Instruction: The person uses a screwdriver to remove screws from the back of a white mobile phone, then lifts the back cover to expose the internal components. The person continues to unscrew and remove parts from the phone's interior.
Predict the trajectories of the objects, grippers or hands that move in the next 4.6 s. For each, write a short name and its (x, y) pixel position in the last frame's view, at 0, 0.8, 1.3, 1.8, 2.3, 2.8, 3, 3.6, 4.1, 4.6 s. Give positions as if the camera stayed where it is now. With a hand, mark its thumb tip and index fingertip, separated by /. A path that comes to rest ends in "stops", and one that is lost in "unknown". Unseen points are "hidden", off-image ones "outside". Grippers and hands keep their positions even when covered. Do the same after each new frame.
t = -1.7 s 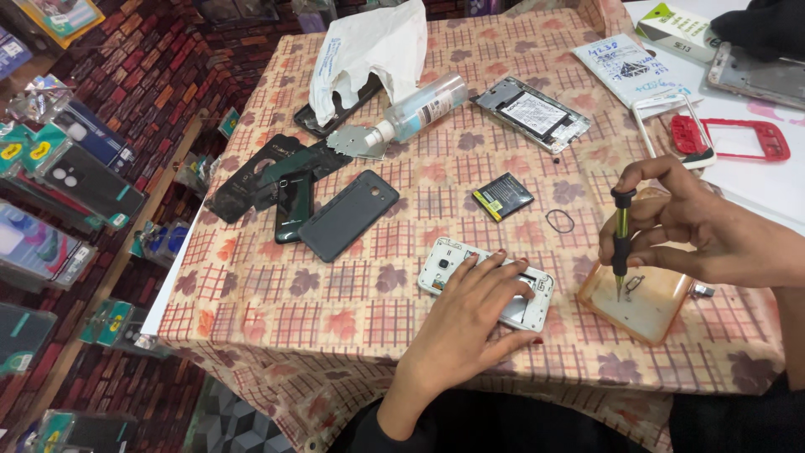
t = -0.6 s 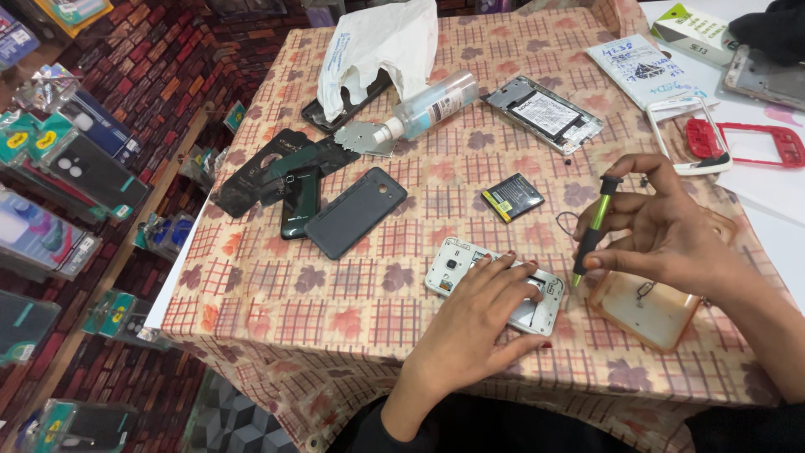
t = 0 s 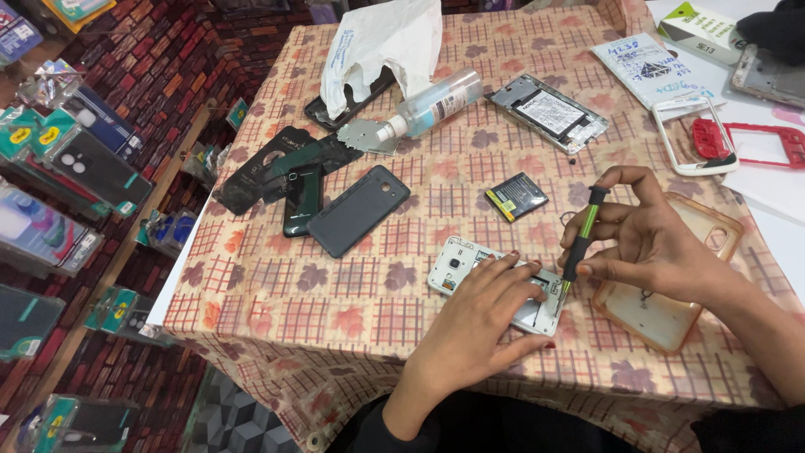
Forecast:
left hand: (552, 346)/(534, 297) (551, 347)/(535, 299) (551, 346)/(534, 299) (552, 347)/(535, 298) (553, 347)/(536, 300) (552, 347)/(537, 300) (553, 348)/(536, 299) (553, 348)/(535, 300) (552, 350)/(553, 308) (550, 352)/(549, 320)

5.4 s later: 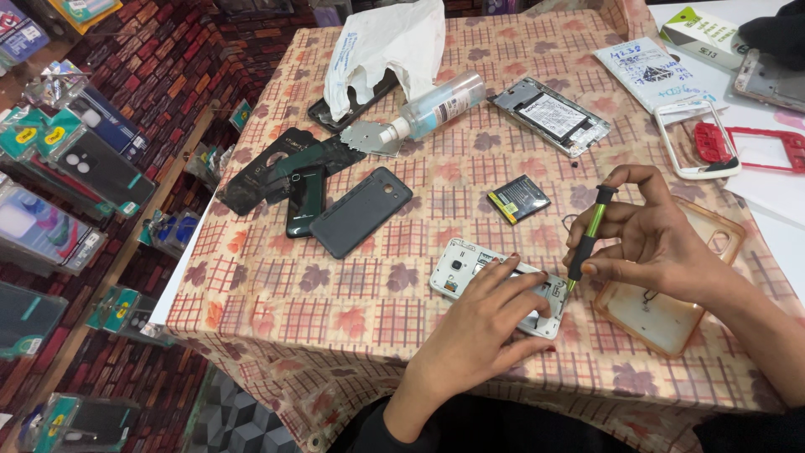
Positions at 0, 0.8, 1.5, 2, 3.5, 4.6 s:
black and green screwdriver: (586, 242) (582, 245) (576, 245) (579, 242) (588, 244) (597, 262)
right hand: (592, 267)/(606, 191) (589, 269)/(598, 194) (586, 264)/(591, 190) (585, 264)/(594, 189) (582, 267)/(619, 195) (594, 288)/(631, 211)

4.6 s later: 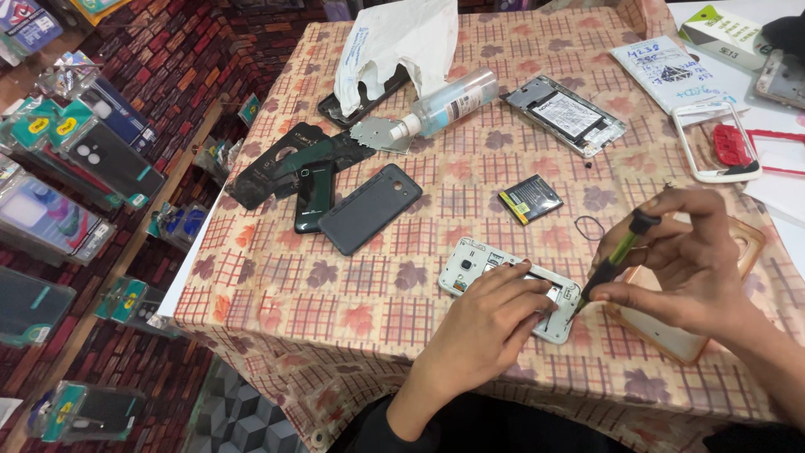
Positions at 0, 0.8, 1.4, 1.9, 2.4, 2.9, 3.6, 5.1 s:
black and green screwdriver: (611, 264) (592, 281) (582, 290) (588, 314) (588, 310) (585, 316) (596, 312) (608, 316)
right hand: (606, 290)/(648, 213) (592, 311)/(615, 241) (594, 316)/(606, 253) (577, 346)/(612, 294) (592, 338)/(639, 290) (584, 345)/(611, 297) (612, 332)/(631, 293) (586, 345)/(654, 296)

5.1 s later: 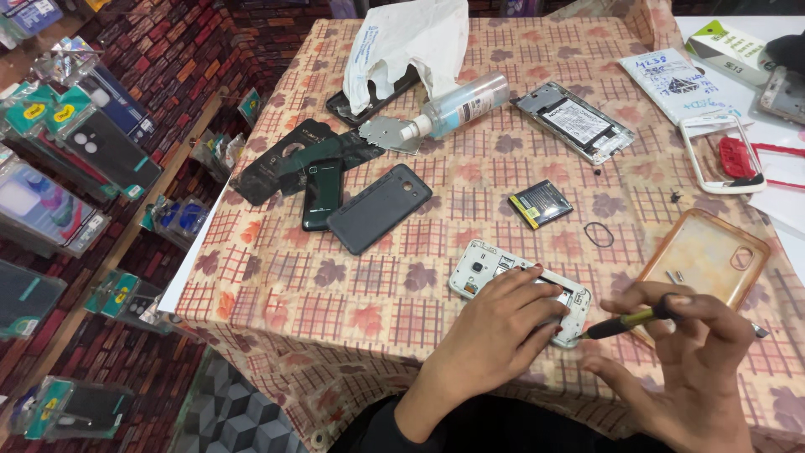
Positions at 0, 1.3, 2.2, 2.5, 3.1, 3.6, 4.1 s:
black and green screwdriver: (623, 322) (598, 262) (588, 253) (588, 253) (587, 254) (575, 247) (555, 234)
left hand: (555, 330)/(559, 312) (496, 295)/(507, 254) (499, 296)/(514, 255) (500, 297)/(514, 256) (500, 296)/(514, 256) (501, 298)/(515, 260) (499, 306)/(513, 263)
right hand: (599, 351)/(671, 304) (577, 280)/(656, 250) (572, 269)/(636, 236) (572, 269)/(637, 236) (572, 271)/(637, 238) (562, 261)/(620, 223) (549, 249)/(592, 204)

